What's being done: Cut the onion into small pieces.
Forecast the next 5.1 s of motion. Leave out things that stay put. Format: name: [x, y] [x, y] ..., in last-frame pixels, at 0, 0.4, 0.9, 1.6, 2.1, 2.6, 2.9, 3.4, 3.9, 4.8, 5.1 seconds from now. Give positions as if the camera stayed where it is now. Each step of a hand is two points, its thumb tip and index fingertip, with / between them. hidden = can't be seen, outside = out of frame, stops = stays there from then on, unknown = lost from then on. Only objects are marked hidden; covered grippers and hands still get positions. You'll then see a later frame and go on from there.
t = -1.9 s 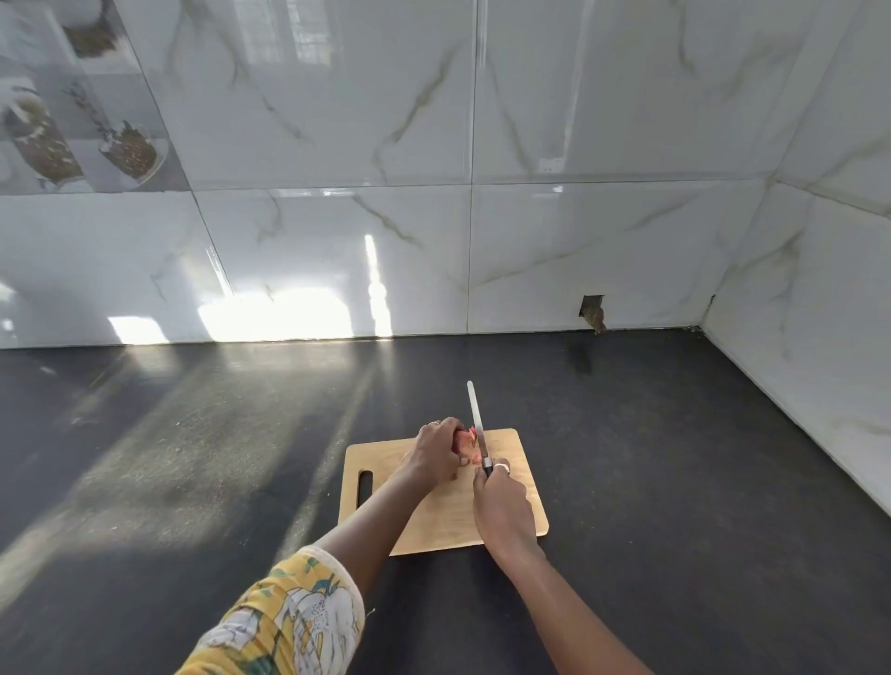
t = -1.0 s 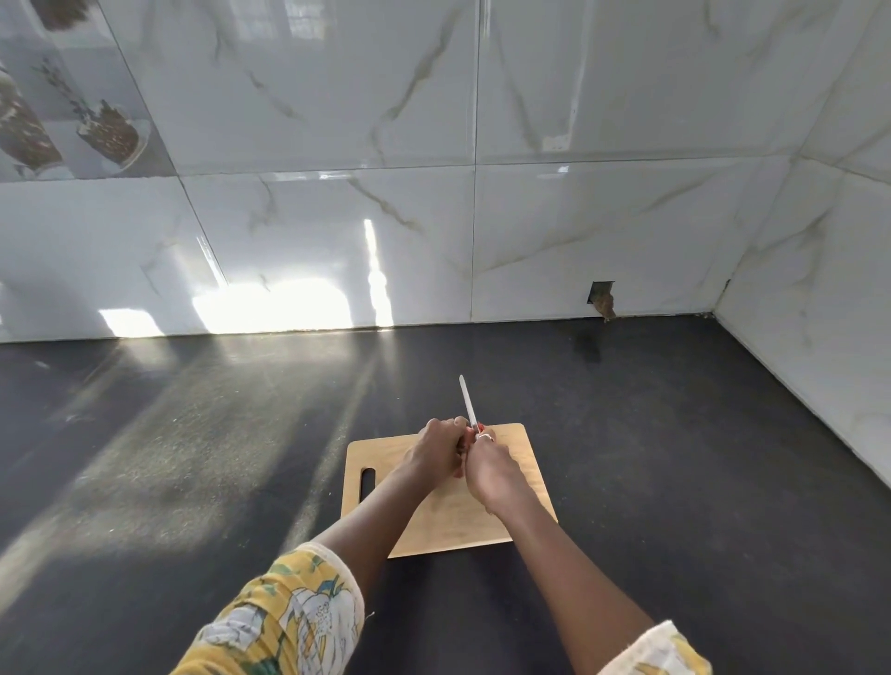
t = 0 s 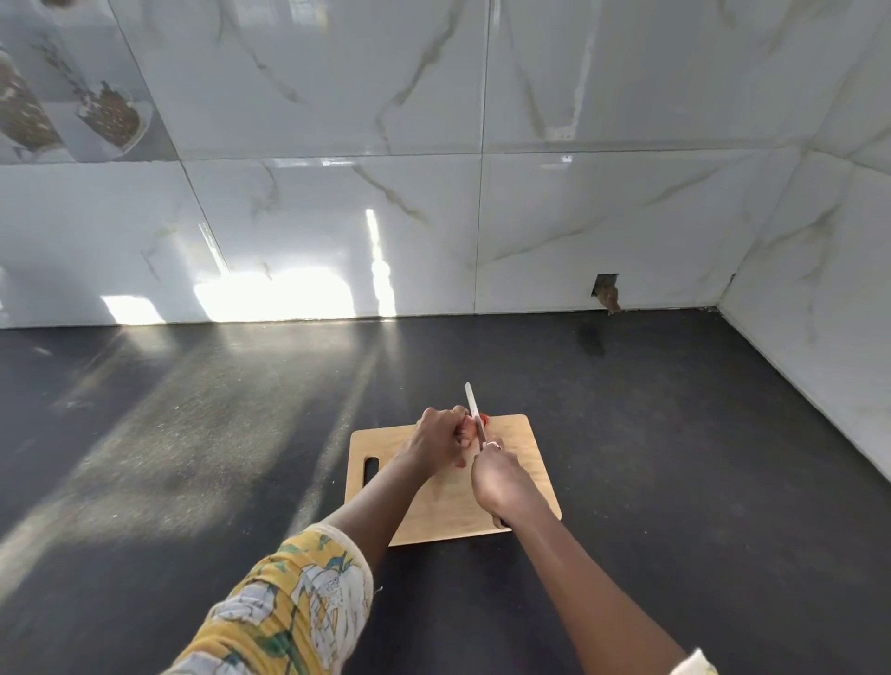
black-handled knife: [482, 438] [487, 440] [481, 476] [487, 471] [495, 455] [486, 445] [476, 427] [481, 402] [476, 435] [520, 463] [522, 463]
small red onion: [469, 429] [470, 431] [466, 427] [467, 429] [462, 430] [459, 430] [458, 426] [460, 423] [456, 422] [477, 428] [490, 432]
left hand: [453, 452]/[459, 440] [456, 442]/[461, 439] [451, 436]/[459, 441] [467, 445]/[464, 421] [463, 414]/[471, 412] [455, 415]/[454, 421] [448, 411]/[448, 419] [437, 425]/[448, 433] [444, 410]/[457, 414] [468, 424]/[477, 414] [479, 444]/[484, 426]
right hand: [493, 458]/[484, 441] [487, 453]/[485, 436] [498, 500]/[490, 476] [500, 477]/[491, 470] [492, 465]/[483, 463] [483, 458]/[475, 454] [483, 458]/[472, 455] [470, 440]/[464, 435] [482, 474]/[478, 465] [528, 474]/[537, 440] [529, 470]/[534, 443]

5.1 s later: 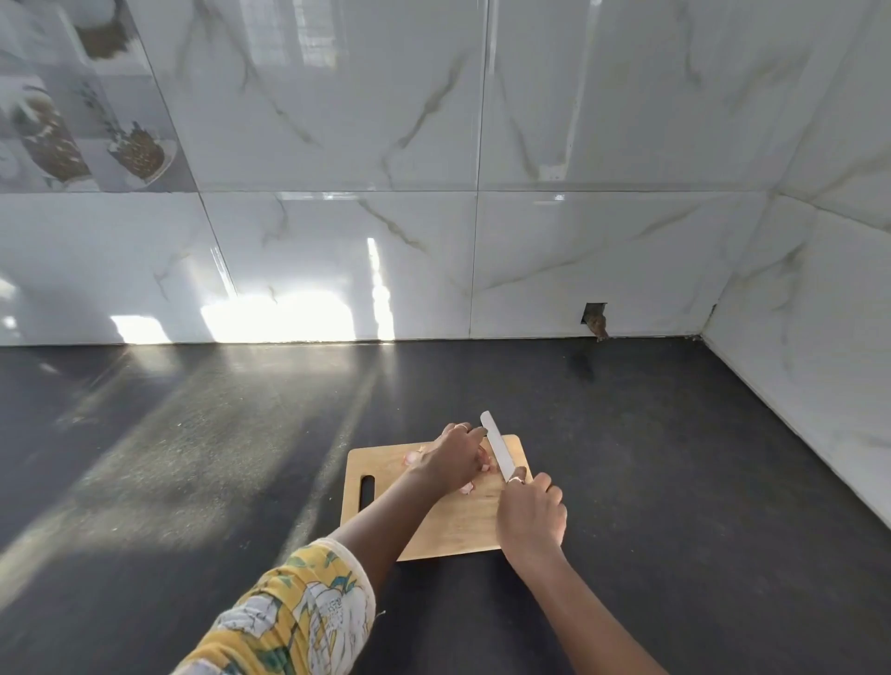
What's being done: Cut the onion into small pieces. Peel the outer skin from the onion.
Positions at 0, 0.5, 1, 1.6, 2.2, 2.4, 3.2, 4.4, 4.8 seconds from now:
small red onion: [483, 451] [470, 449] [470, 449] [470, 449] [444, 446] [422, 440] [417, 444] [459, 447] [459, 447]
small red onion: [428, 476] [428, 476] [419, 472] [457, 473] [485, 431] [454, 439] [457, 446] [431, 471] [440, 470]
left hand: [472, 463]/[477, 445] [415, 452]/[420, 434] [407, 462]/[403, 433] [431, 446]/[441, 429] [436, 465]/[443, 438] [419, 455]/[422, 426] [416, 460]/[418, 424] [381, 519]/[371, 495] [373, 499]/[376, 488]
right hand: [520, 488]/[525, 463] [459, 460]/[461, 450] [410, 469]/[425, 458] [435, 477]/[456, 468] [470, 430]/[481, 425] [437, 440]/[449, 451] [442, 447]/[450, 444] [421, 484]/[438, 447] [438, 485]/[446, 449]

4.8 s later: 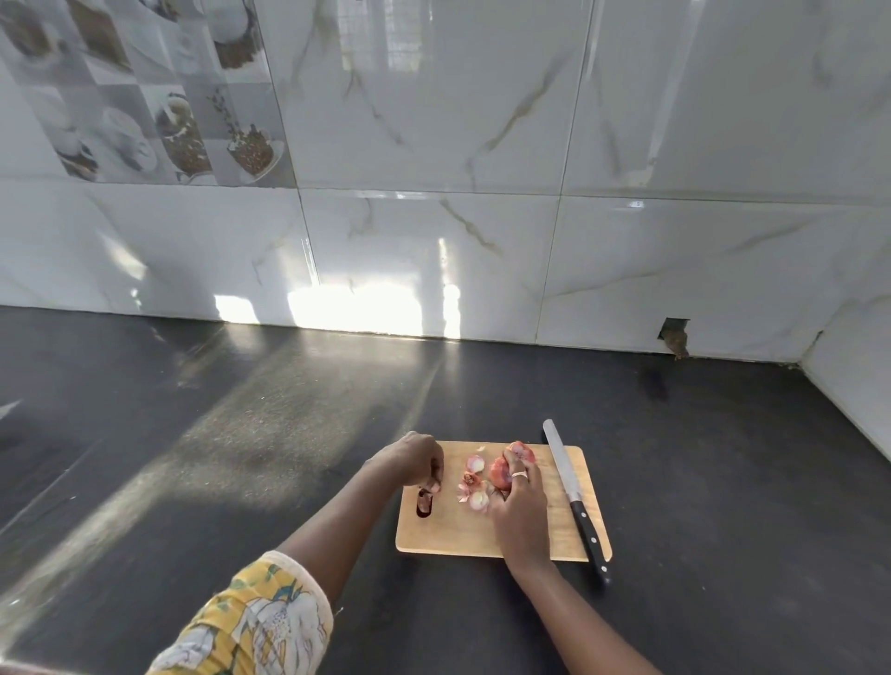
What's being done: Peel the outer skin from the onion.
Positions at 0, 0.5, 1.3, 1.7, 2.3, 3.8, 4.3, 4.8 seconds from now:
small red onion: [501, 472] [503, 468] [500, 464] [494, 455] [507, 455] [505, 458] [494, 464] [506, 462]
left hand: [431, 491]/[434, 481] [457, 465]/[466, 457] [485, 458]/[487, 452] [460, 455]/[473, 451] [467, 456]/[477, 449] [476, 458]/[482, 440] [475, 457]/[486, 453] [487, 461]/[494, 445]
right hand: [496, 486]/[507, 453] [487, 489]/[510, 445] [483, 472]/[497, 449] [480, 470]/[494, 441] [495, 469]/[509, 439] [497, 458]/[508, 440] [505, 467]/[491, 450] [497, 461]/[507, 442]

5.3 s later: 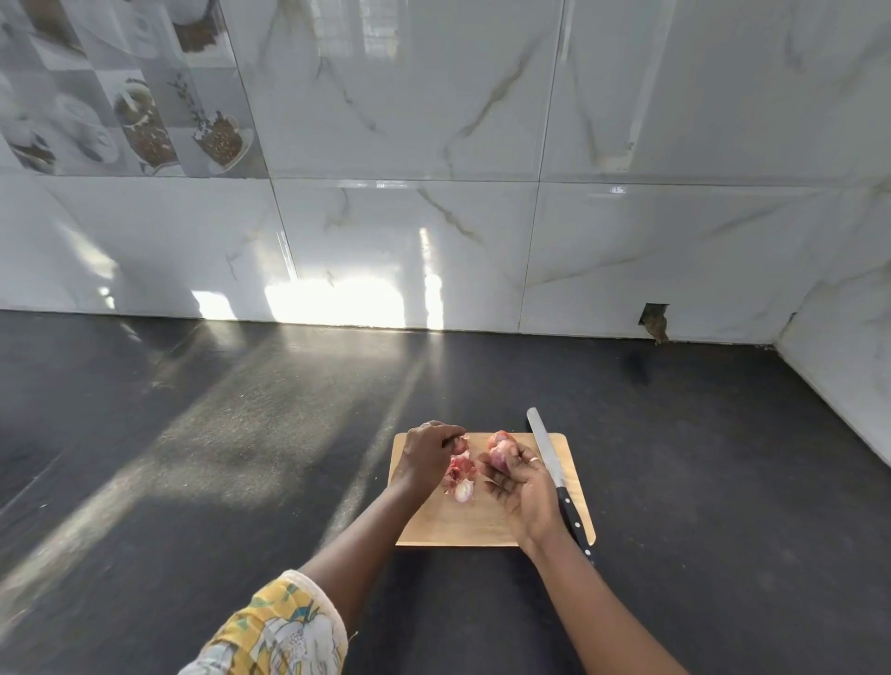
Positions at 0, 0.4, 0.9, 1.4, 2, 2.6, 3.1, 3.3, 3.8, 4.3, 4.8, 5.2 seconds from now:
small red onion: [503, 455] [496, 458] [487, 457] [484, 457] [488, 455] stops
left hand: [453, 439]/[461, 430] [486, 452]/[488, 435] [467, 437]/[473, 440] [462, 453]/[463, 443] [480, 451]/[481, 445] [471, 459]/[482, 443] [482, 452]/[488, 446] [484, 448]/[490, 451] [482, 449]/[485, 438] [482, 447]/[491, 442] [474, 452]/[481, 440] [476, 447]/[478, 433]

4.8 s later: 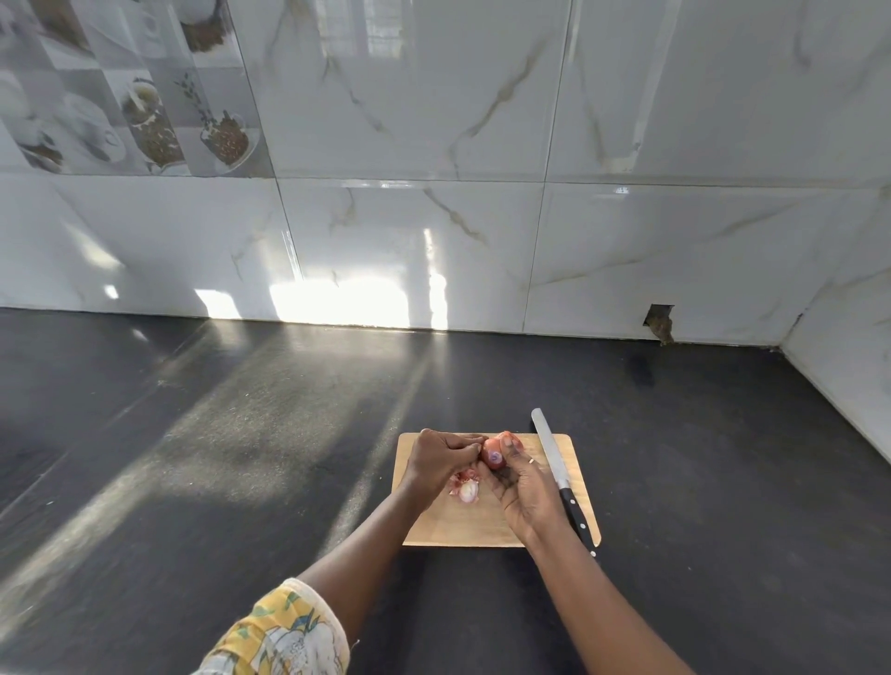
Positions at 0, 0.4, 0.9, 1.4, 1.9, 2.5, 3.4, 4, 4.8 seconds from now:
left hand: [479, 452]/[486, 440] [481, 447]/[483, 433] [480, 451]/[485, 452] [485, 448]/[487, 450] [481, 453]/[483, 443] [476, 450]/[479, 449] [486, 443]/[499, 439] [484, 442]/[500, 431] [485, 429]/[480, 435]

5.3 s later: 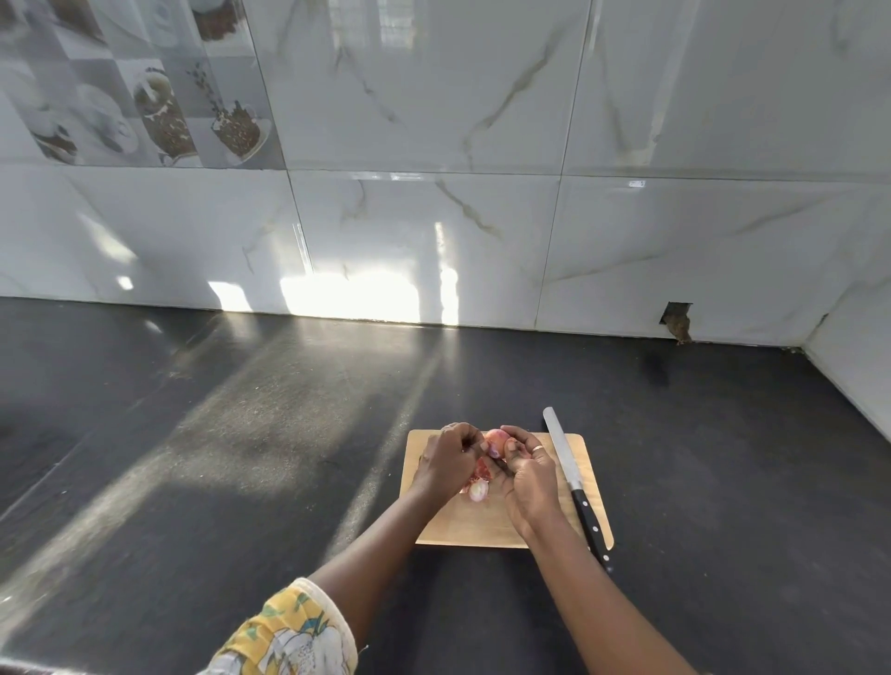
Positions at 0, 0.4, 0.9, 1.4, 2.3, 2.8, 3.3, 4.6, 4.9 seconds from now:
left hand: [482, 442]/[484, 452] [478, 439]/[481, 453] [480, 439]/[478, 448] [470, 445]/[473, 450] [495, 448]/[496, 433] [495, 442]/[492, 430] [487, 438]/[492, 438] [490, 447]/[488, 461] [495, 441]/[496, 436]

